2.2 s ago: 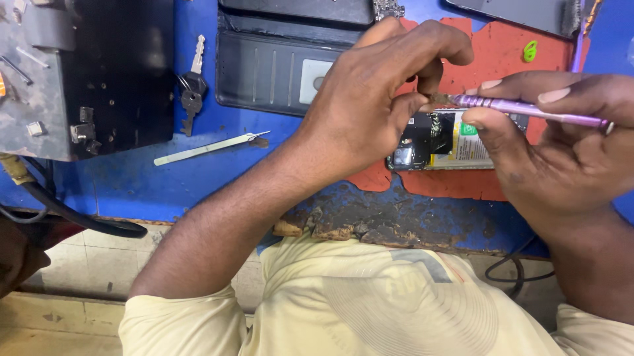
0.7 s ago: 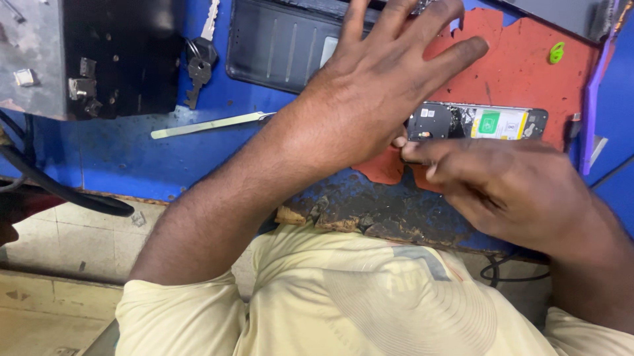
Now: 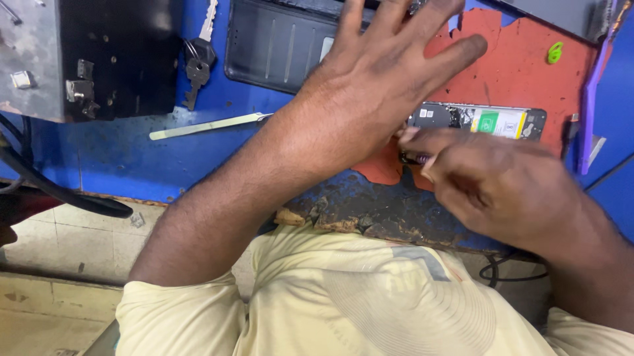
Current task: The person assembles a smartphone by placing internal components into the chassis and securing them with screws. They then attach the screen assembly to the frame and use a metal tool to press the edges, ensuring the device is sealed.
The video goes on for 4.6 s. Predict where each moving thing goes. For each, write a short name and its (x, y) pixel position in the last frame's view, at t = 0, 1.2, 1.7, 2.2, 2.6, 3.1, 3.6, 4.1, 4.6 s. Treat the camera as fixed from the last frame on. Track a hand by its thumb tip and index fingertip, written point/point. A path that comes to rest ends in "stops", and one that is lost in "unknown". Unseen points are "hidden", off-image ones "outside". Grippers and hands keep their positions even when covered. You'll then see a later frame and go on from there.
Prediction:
purple precision screwdriver: (422, 158) (567, 21) (575, 42) (572, 79) (565, 91) (501, 146) (478, 168) hidden hidden
right hand: (421, 173)/(436, 162) (553, 52)/(542, 54) (542, 57)/(579, 32) (535, 87)/(548, 75) (520, 96)/(569, 77) (490, 149)/(526, 143) (464, 178)/(505, 186) (457, 180)/(480, 171) (445, 184)/(466, 167)

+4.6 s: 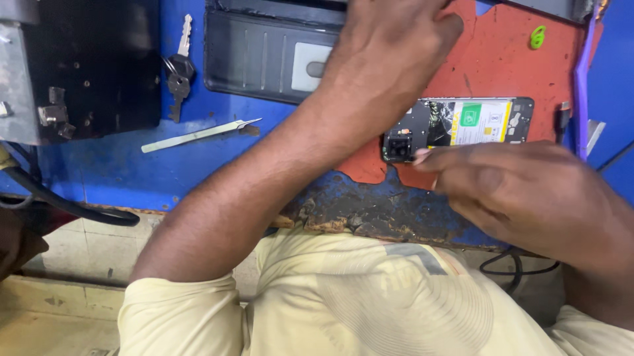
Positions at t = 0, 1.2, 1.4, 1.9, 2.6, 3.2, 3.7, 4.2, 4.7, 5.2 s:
purple precision screwdriver: hidden hidden (458, 158) (556, 123) (533, 115) (476, 105) (452, 100) (446, 97) (426, 100) (572, 19)
left hand: (439, 44)/(438, 32) (439, 59)/(437, 47) (452, 76)/(441, 60) (458, 119)/(442, 95) (458, 114)/(440, 88) outside/(387, 3) outside/(388, 13) outside/(393, 13) outside/(402, 11) (398, 9)/(415, 7)
right hand: (438, 185)/(457, 168) (440, 185)/(457, 162) (449, 170)/(468, 150) (532, 129)/(615, 121) (508, 120)/(579, 110) (450, 105)/(484, 99) (431, 110)/(459, 90) (433, 109)/(454, 96) (431, 107)/(461, 85) (527, 39)/(541, 25)

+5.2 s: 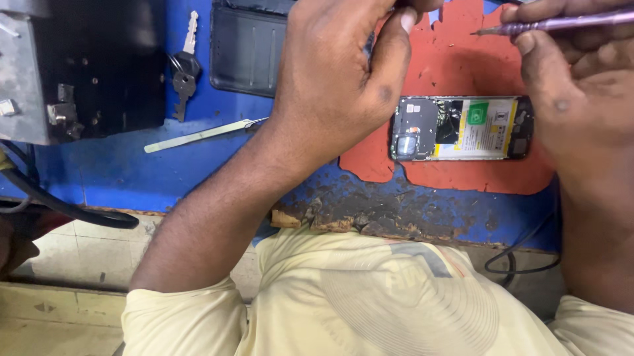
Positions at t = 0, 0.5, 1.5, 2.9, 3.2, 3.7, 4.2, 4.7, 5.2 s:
purple precision screwdriver: (565, 23) (552, 33) (545, 78) hidden (433, 171) (427, 170) (431, 158) (577, 71) (540, 79)
smartphone body with screen and battery: (463, 129) (463, 129) (463, 129) (463, 129) (463, 129) (463, 129) (463, 129) (461, 123) (445, 129)
left hand: (400, 15)/(416, 14) (418, 41)/(426, 28) (447, 83)/(440, 67) (426, 41)/(434, 29) (429, 36)/(432, 31) (429, 44)/(429, 36) (429, 45)/(431, 35) (432, 148)/(454, 87) (414, 137)/(464, 101)
right hand: (522, 42)/(536, 29) (517, 58)/(549, 30) (507, 86)/(539, 72) (444, 187)/(454, 172) (442, 200)/(439, 181) (432, 198)/(427, 183) (436, 193)/(435, 174) (528, 102)/(538, 88) (554, 91)/(552, 67)

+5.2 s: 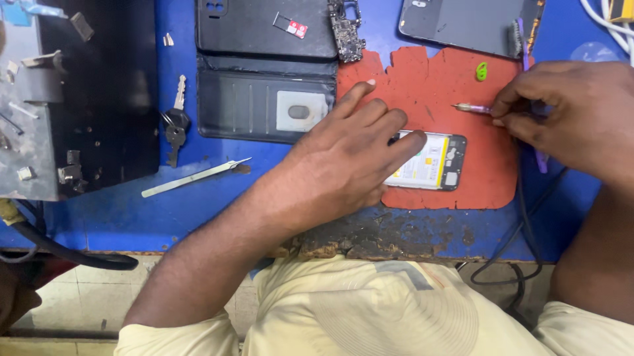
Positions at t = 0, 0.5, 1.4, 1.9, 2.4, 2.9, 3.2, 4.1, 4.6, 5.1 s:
purple precision screwdriver: (485, 110) (553, 95) (551, 113) stops
smartphone body with screen and battery: (408, 160) (401, 153) (396, 153) (387, 132) (390, 117) (387, 126) stops
dark phone back cover: (468, 22) (468, 22) (476, 24) (505, 46) (412, 203) (402, 205) (403, 204) (398, 210) (393, 206) (393, 206)
metal tweezers: (194, 177) (194, 177) (194, 177) (194, 177) (194, 177) (194, 177) (194, 177) (189, 185) (303, 183) (445, 181)
purple cleaning toothbrush: (530, 89) (552, 62) hidden hidden (600, 113) (600, 113) hidden hidden hidden hidden
left hand: (380, 171)/(415, 138) (363, 172)/(404, 131) (363, 178)/(397, 131) (365, 165)/(386, 119) (355, 128)/(361, 117) (369, 202)/(376, 184) (358, 202)/(375, 179) (233, 194)/(228, 176) (275, 224)/(284, 194) (348, 228)/(345, 201)
right hand: (503, 117)/(496, 97) (556, 86)/(569, 79) (499, 67)/(539, 7) (519, 93)/(579, 33) (439, 234)/(444, 171) (420, 235)/(428, 180) (422, 235)/(432, 187) (428, 236)/(451, 193) (467, 225)/(471, 219) (469, 194)/(473, 185)

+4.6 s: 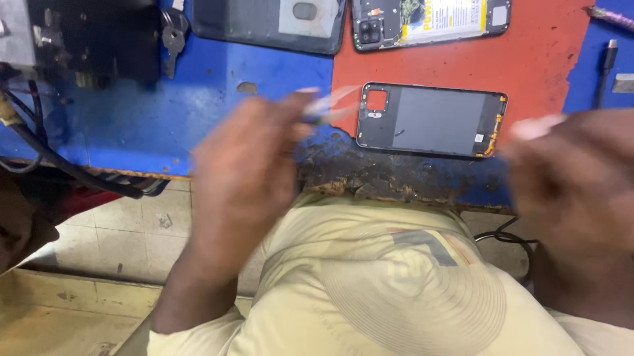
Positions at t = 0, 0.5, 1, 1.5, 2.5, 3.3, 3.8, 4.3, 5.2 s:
metal tweezers: (322, 105) (486, 110) (567, 104) (540, 121) (504, 133) (502, 140) (515, 124) (511, 124) (606, 76)
left hand: (291, 134)/(303, 91) (376, 133)/(377, 96) (400, 160)/(405, 153) (368, 151)/(394, 133) (378, 157)/(399, 139) (385, 158)/(403, 142) (384, 161)/(401, 146) stops
right hand: (510, 154)/(519, 142) (519, 118)/(527, 104) (526, 106)/(552, 96) (465, 130)/(490, 112) (441, 150)/(456, 134) (438, 157)/(450, 139) (451, 146)/(469, 129) (445, 148)/(459, 130) (583, 93)/(575, 76)

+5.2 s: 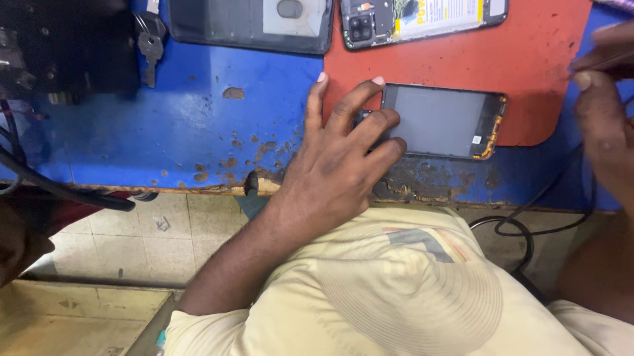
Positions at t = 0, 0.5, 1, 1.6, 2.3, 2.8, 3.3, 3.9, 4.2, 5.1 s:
smartphone body with screen and battery: (423, 16) (423, 16) (450, 13) (501, 9) (556, 17) (544, 39) (420, 117) (411, 124) (412, 123) (399, 115)
metal tweezers: (604, 64) (564, 78) stops
left hand: (377, 162)/(392, 149) (380, 162)/(392, 153) (379, 162)/(392, 155) (381, 168)/(392, 158) (375, 160)/(390, 147) (367, 157)/(388, 144) (321, 134)/(332, 127) (337, 145)/(351, 132) (345, 148)/(357, 138) (372, 126)/(369, 79)
right hand: (582, 82)/(573, 65) (563, 43)/(568, 37) unknown

